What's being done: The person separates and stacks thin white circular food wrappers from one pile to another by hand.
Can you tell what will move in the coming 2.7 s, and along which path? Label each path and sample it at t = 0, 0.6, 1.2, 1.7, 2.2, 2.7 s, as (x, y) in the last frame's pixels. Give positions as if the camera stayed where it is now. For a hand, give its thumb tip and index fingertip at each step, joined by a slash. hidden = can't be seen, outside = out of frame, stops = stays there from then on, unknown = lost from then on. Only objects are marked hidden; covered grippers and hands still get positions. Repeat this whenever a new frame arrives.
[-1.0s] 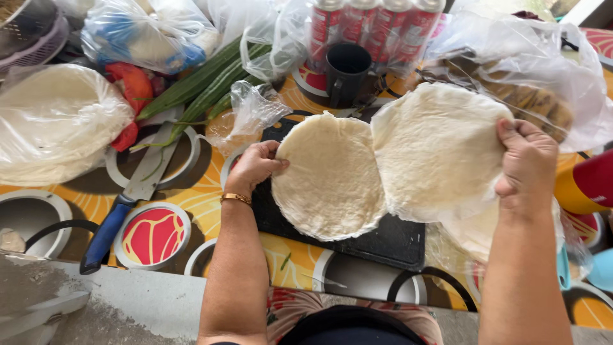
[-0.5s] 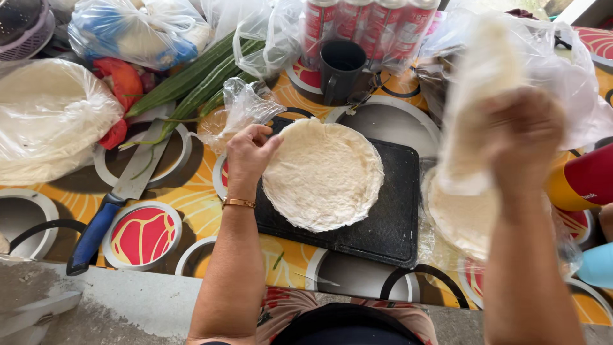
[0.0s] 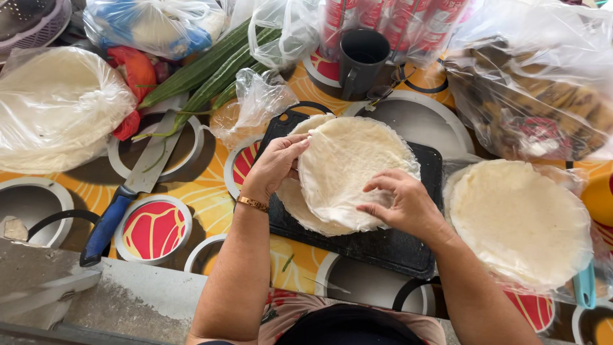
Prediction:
thin white round wrapper sheets: (354, 172) (356, 172) (385, 179) (380, 178) (370, 163) (373, 185)
left hand: (306, 141)/(316, 136) (309, 144)/(315, 147) (351, 181)/(357, 170) (346, 175)/(349, 171) (328, 167)/(326, 135) (349, 169)/(349, 134)
right hand: (360, 210)/(368, 189) (381, 175)/(382, 176) (359, 190)/(363, 183) (376, 178)/(372, 178) (394, 167)/(386, 167) (359, 190)/(374, 164)

